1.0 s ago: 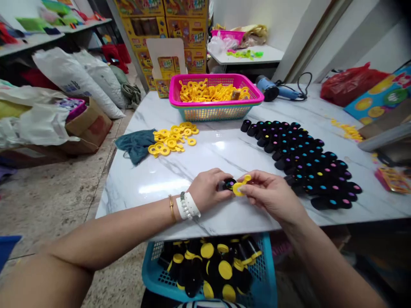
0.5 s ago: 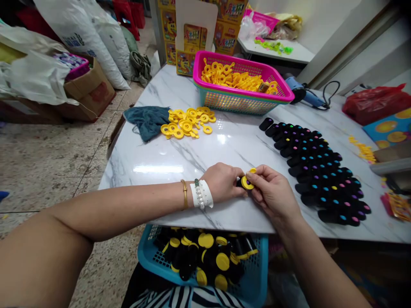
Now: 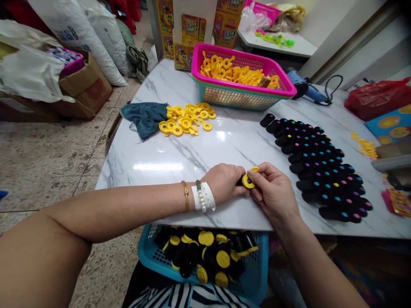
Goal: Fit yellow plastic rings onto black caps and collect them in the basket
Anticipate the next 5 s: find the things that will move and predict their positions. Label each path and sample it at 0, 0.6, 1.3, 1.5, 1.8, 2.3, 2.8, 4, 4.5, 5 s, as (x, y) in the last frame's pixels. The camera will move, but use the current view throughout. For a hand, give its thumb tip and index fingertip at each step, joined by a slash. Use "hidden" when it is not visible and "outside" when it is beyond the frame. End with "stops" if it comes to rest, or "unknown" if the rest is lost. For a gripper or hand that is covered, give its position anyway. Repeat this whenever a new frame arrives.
black cap: (241, 181) (240, 179) (238, 176) (239, 193) (239, 192) hidden hidden hidden hidden hidden
yellow plastic ring: (249, 180) (246, 176) (246, 178) (245, 195) (245, 192) hidden hidden hidden hidden hidden
yellow plastic ring: hidden hidden hidden hidden hidden hidden (219, 168) (241, 158) (242, 159) (239, 156)
black cap: hidden hidden hidden hidden hidden hidden hidden (230, 156) (237, 165) (239, 159)
left hand: (250, 193)/(242, 182) (253, 186)/(247, 181) (255, 194)/(250, 185) (252, 202)/(243, 190) (244, 204)/(241, 194) (189, 150)/(192, 146) (211, 163)/(217, 156) (237, 166)/(238, 160) (245, 156)/(241, 162) (242, 165)/(240, 157)
right hand: (249, 170)/(256, 175) (249, 172)/(254, 170) (245, 176)/(251, 173) (242, 182)/(245, 182) (246, 192)/(242, 182) (236, 259)/(227, 247) (222, 172)/(221, 161) (245, 151)/(248, 156) (240, 150)/(244, 154) (252, 148)/(247, 155)

